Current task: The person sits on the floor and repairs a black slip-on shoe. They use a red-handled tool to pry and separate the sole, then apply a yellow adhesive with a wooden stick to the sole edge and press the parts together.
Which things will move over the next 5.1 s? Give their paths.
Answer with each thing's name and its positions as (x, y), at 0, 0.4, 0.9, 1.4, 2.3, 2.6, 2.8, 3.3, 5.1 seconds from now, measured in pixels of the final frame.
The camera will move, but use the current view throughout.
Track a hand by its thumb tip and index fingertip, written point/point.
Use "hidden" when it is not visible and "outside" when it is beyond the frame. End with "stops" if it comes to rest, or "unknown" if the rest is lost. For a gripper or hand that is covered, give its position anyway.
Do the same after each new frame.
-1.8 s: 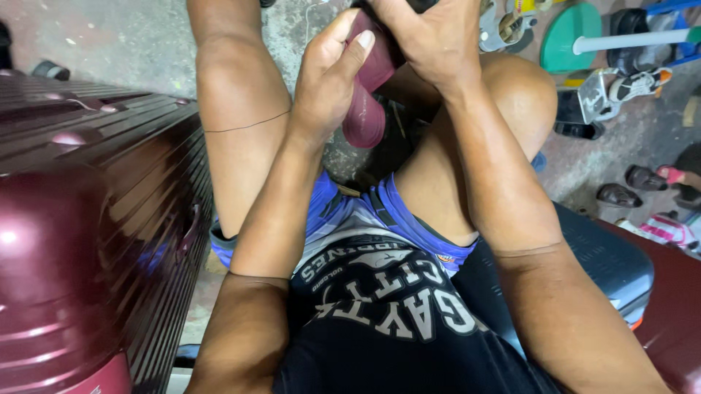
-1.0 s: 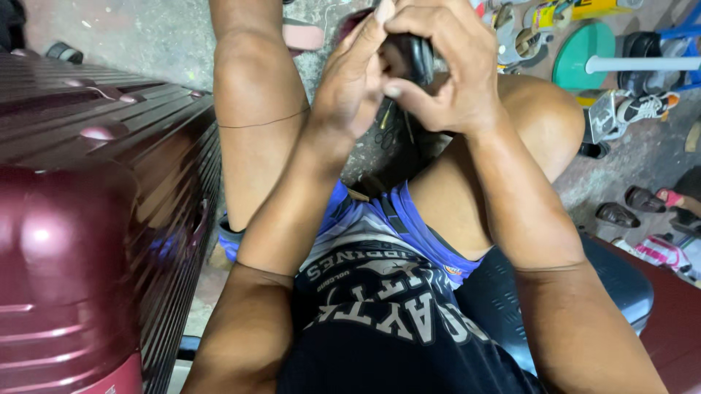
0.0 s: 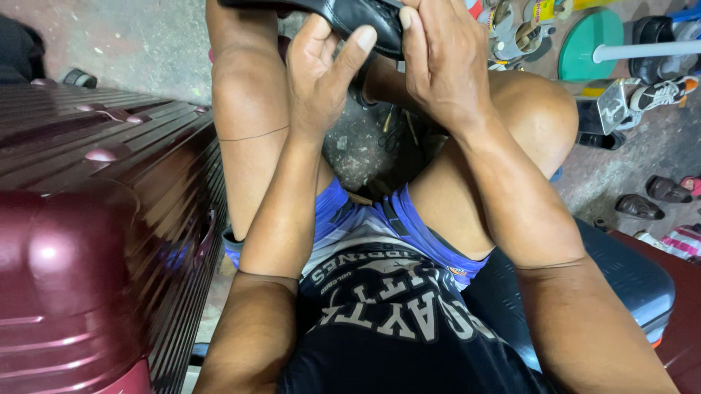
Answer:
black slip-on shoe: (353, 19) (363, 83) (331, 130) (311, 138) (331, 120) (333, 118) (333, 117) (333, 112) (372, 64)
left hand: (367, 36)/(366, 20) (353, 64)/(326, 47) (310, 87)/(302, 103) (324, 92)/(315, 102) (316, 89)/(312, 83) (319, 91)/(315, 85) (319, 89)/(316, 83) (317, 93)/(314, 78) (347, 33)/(337, 34)
right hand: (415, 18)/(407, 15) (397, 49)/(390, 45) (361, 102)/(359, 87) (363, 115)/(349, 105) (349, 111)/(353, 84) (336, 104)/(342, 91) (339, 100)/(343, 92) (335, 85)/(343, 83) (500, 86)/(503, 85)

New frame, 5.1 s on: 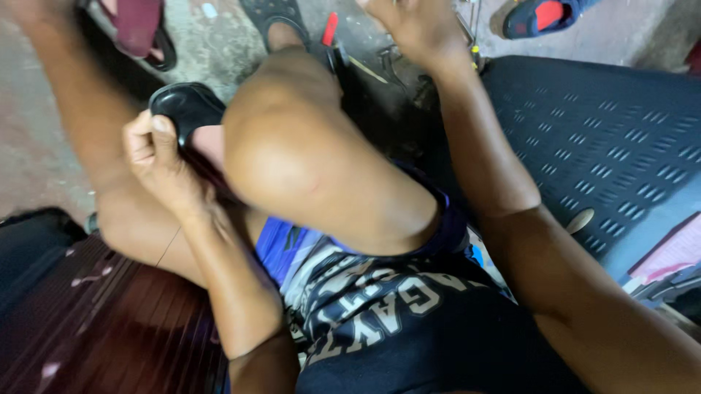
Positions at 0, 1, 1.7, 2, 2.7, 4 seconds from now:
black slip-on shoe: (197, 131) (268, 85) (260, 74) (253, 53) (246, 60) (246, 106)
jar of yellow adhesive: hidden hidden hidden outside (318, 25) (299, 19)
wooden glue stick: hidden hidden (367, 89) (404, 23) hidden outside
left hand: (158, 118)/(159, 118) (256, 67)/(251, 67) (246, 55)/(243, 58) (230, 48)/(233, 53) outside (253, 34)/(261, 42)
right hand: (373, 8)/outside (360, 81)/(367, 58) (370, 91)/(373, 91) (384, 31)/(405, 13) (333, 15)/(334, 7) (288, 29)/outside

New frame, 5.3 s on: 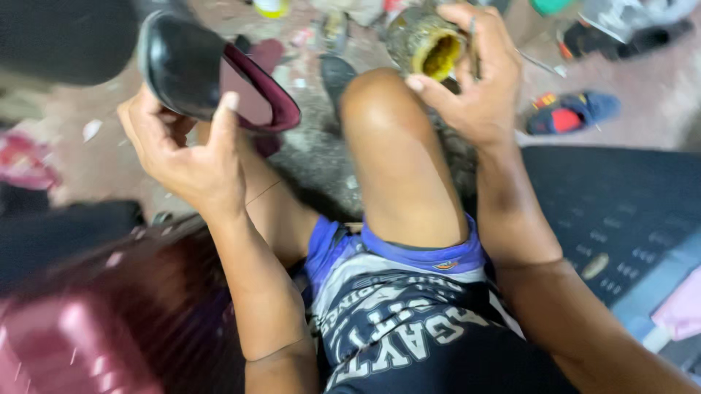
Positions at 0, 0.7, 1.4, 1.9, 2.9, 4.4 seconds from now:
black slip-on shoe: (217, 77) (227, 260) (233, 269) (229, 270) (230, 262) (245, 249)
jar of yellow adhesive: (427, 46) (323, 202) (290, 225) stops
wooden glue stick: (473, 46) (313, 192) (315, 232) (278, 255) (305, 210) (340, 231)
left hand: (234, 96)/(179, 87) (255, 239)/(212, 227) (237, 233)/(238, 243) (241, 232)/(243, 243) (257, 243)/(246, 236) (242, 239)/(234, 233)
right hand: (415, 77)/(449, 17) (317, 219)/(298, 172) (298, 249)/(276, 222) (280, 242)/(258, 234) (274, 231)/(271, 208) (323, 235)/(333, 223)

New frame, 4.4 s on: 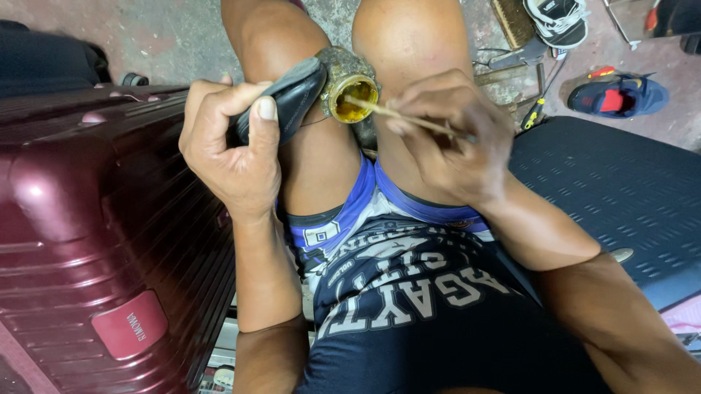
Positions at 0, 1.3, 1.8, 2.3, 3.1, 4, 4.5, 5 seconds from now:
black slip-on shoe: (285, 103) (285, 119) (285, 119) (290, 113) (257, 122) (277, 124) (279, 125) (277, 129)
wooden glue stick: (407, 118) (514, 134) (397, 123) (408, 120) (373, 102) (427, 139) (398, 128) (348, 150)
left hand: (273, 97)/(262, 89) (283, 109)/(274, 104) (289, 113)/(277, 105) (274, 115)/(266, 106) (224, 120)/(228, 108) (263, 115)/(257, 109) (263, 112)/(257, 106) (277, 114)/(267, 105)
right hand: (383, 119)/(402, 105) (538, 120)/(520, 125) (365, 120)/(377, 112) (409, 120)/(415, 108) (362, 104)/(367, 104) (444, 145)/(453, 130) (386, 126)/(397, 116) (356, 168)/(353, 157)

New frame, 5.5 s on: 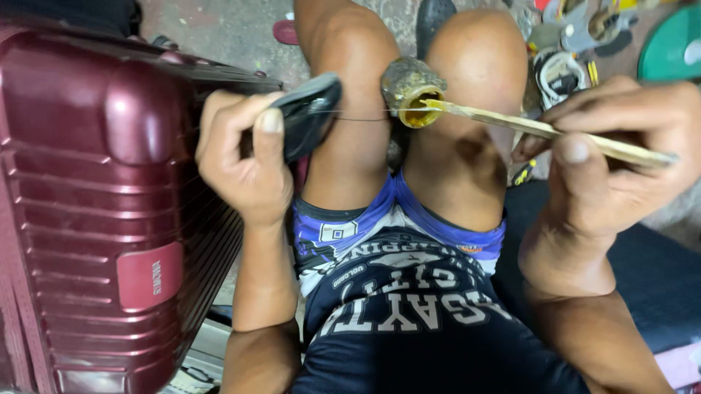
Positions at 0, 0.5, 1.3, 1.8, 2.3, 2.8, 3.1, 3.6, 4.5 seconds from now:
black slip-on shoe: (305, 118) (331, 132) (329, 145) (329, 145) (325, 142) (330, 137) (330, 144) (319, 157) (322, 151)
wooden glue stick: (548, 131) (453, 106) (423, 159) (400, 155) (517, 125) (445, 108) (532, 114) (394, 170) (342, 194)
left hand: (277, 108)/(279, 100) (314, 123)/(309, 114) (329, 115)/(329, 111) (329, 116)/(327, 111) (316, 117)/(316, 114) (319, 114)/(317, 113) (325, 115)/(323, 113) (319, 117)/(321, 115) (320, 114)/(321, 109)
right hand: (550, 133)/(550, 120) (448, 99)/(455, 101) (447, 162)/(438, 162) (402, 157)/(402, 153) (550, 134)/(536, 122) (446, 103)/(450, 105) (585, 108)/(566, 109) (407, 173)/(406, 172) (361, 216)/(349, 204)

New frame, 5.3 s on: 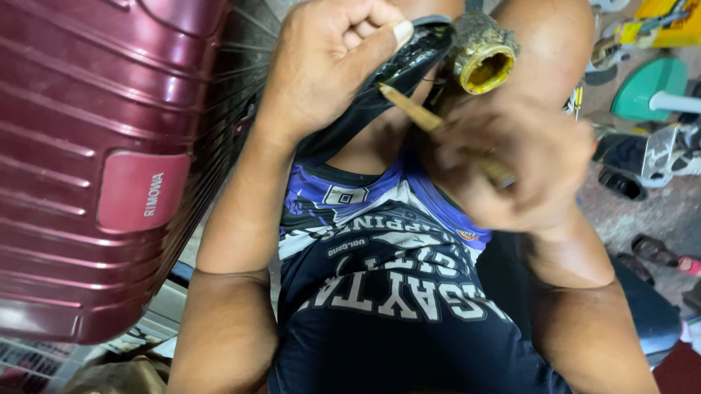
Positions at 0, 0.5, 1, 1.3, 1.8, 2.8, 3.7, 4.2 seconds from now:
black slip-on shoe: (386, 85) (383, 94) (386, 83) (385, 81) (391, 75) (389, 136) stops
wooden glue stick: (444, 134) (442, 76) (490, 47) (500, 45) (581, 34) (488, 94) (473, 116) (477, 126)
left hand: (403, 30)/(402, 39) (417, 33)/(413, 40) (402, 38)/(402, 40) (399, 35)/(398, 32) (390, 35)/(386, 34) (375, 93)/(374, 89) (385, 106)/(385, 100) (380, 105)/(378, 98)
right hand: (450, 141)/(450, 126) (456, 69)/(456, 80) (499, 42)/(496, 53) (523, 47)/(515, 54) outside (429, 102)/(428, 96) (431, 108)/(424, 99) (418, 112)/(416, 94)

